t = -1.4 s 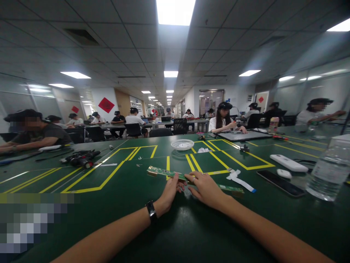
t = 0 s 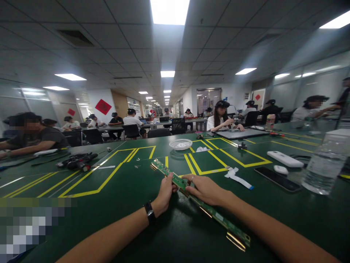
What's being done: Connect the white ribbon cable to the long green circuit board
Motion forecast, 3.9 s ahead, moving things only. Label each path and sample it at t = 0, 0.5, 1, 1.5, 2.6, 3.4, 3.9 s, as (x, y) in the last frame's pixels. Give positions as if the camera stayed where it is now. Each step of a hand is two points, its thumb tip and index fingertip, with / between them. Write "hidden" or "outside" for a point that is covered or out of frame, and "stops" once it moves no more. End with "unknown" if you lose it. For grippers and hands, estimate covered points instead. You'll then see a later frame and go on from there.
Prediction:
long green circuit board: (188, 191) (182, 197) (185, 195) (183, 197) stops
white ribbon cable: (238, 178) (236, 179) (234, 182) (212, 189) (206, 201) (202, 200) (202, 201)
left hand: (174, 173)/(174, 181) (175, 176)/(179, 179) (181, 177)/(182, 186) (184, 179)/(187, 187) (184, 180)/(188, 188) stops
right hand: (188, 188)/(182, 178) (226, 170)/(228, 169) (223, 171)/(226, 171) (198, 178)/(197, 175) (188, 187)/(190, 190) (186, 185)/(187, 188) (185, 184)/(186, 188)

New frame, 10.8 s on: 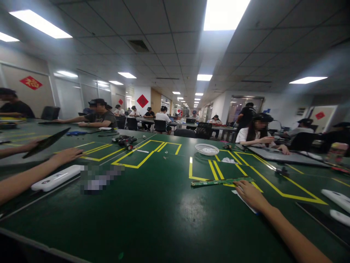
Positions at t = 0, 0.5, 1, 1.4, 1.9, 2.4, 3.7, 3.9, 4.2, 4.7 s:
long green circuit board: (223, 182) (223, 182) (221, 192) (217, 196) (217, 192) (210, 193) (208, 198) stops
white ribbon cable: (242, 198) (242, 198) (241, 199) (240, 200) (240, 202) (238, 200) (236, 206) stops
right hand: (237, 186)/(235, 182) (238, 187)/(236, 182) (241, 191)/(233, 186) (231, 187)/(231, 184) (227, 185)/(228, 182) (226, 183)/(227, 190) (224, 181)/(224, 187) stops

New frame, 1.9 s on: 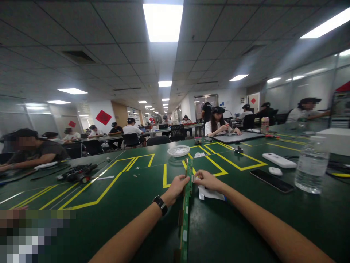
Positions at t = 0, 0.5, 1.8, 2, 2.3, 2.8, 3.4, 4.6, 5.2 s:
long green circuit board: (188, 192) (182, 197) (180, 203) (180, 202) (181, 202) (181, 203) (182, 203) (185, 204) (201, 187)
white ribbon cable: (208, 193) (205, 192) (202, 198) (203, 198) (202, 198) (201, 198) (201, 199) (200, 198) (219, 184)
left hand: (192, 177)/(192, 179) (182, 175)/(182, 179) (187, 179)/(188, 181) (187, 179)/(188, 181) (188, 180)/(189, 180) (187, 179)/(188, 180) (188, 180)/(189, 180) (188, 182)/(189, 180) (180, 178)/(180, 176)
right hand: (194, 182)/(195, 178) (191, 180)/(194, 186) (188, 179)/(190, 185) (190, 179)/(192, 184) (189, 180)/(190, 185) (189, 180)/(191, 185) (189, 182)/(191, 187) (189, 183)/(192, 189) (210, 171)/(211, 166)

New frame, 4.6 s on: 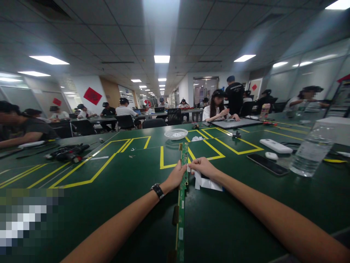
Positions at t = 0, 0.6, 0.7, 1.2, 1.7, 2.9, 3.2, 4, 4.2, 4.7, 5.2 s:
long green circuit board: (183, 184) (198, 169) (202, 162) (207, 158) (207, 158) (208, 158) (202, 164) (200, 162) (197, 165) (191, 169) (188, 164)
white ribbon cable: (204, 182) (224, 167) (226, 163) (223, 163) (243, 161) stops
left hand: (188, 164)/(189, 162) (179, 160)/(179, 158) (180, 160)/(180, 158) (188, 168)/(192, 165) (197, 182)/(203, 180) (198, 182)/(202, 185) (187, 167)/(190, 167) (188, 167)/(189, 166) (187, 166)/(189, 164) (183, 162)/(184, 162) (180, 161)/(180, 158)
right hand: (188, 165)/(191, 171) (210, 154)/(211, 149) (217, 152)/(220, 145) (220, 155)/(218, 155) (221, 156)/(216, 154) (215, 156)/(212, 151) (202, 162)/(200, 160) (202, 160)/(203, 163) (199, 160)/(201, 163) (194, 163)/(194, 162) (194, 166)/(188, 159)

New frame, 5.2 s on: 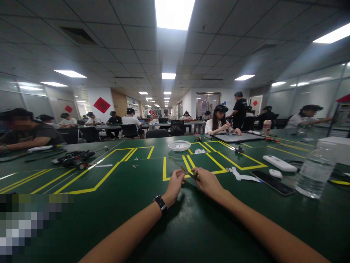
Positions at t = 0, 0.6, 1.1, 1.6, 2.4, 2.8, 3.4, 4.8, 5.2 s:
long green circuit board: (191, 178) (182, 180) (184, 193) (185, 195) (185, 196) (185, 196) (184, 197) (209, 169) (208, 168)
white ribbon cable: (244, 177) (244, 177) (233, 172) (214, 182) (207, 192) (207, 193) (206, 195) (229, 175) (228, 179)
left hand: (184, 174)/(183, 171) (180, 168)/(179, 171) (181, 169)/(182, 173) (188, 173)/(187, 173) (189, 174)/(188, 173) (189, 175)/(190, 173) (190, 176)/(192, 175) (176, 170)/(177, 169) (184, 173)/(186, 174)
right hand: (197, 180)/(192, 172) (182, 195)/(180, 183) (230, 170)/(231, 168) (203, 175)/(202, 174) (192, 177)/(194, 182) (191, 178)/(194, 184) (191, 180)/(194, 185) (228, 166)/(229, 165) (225, 169)/(224, 167)

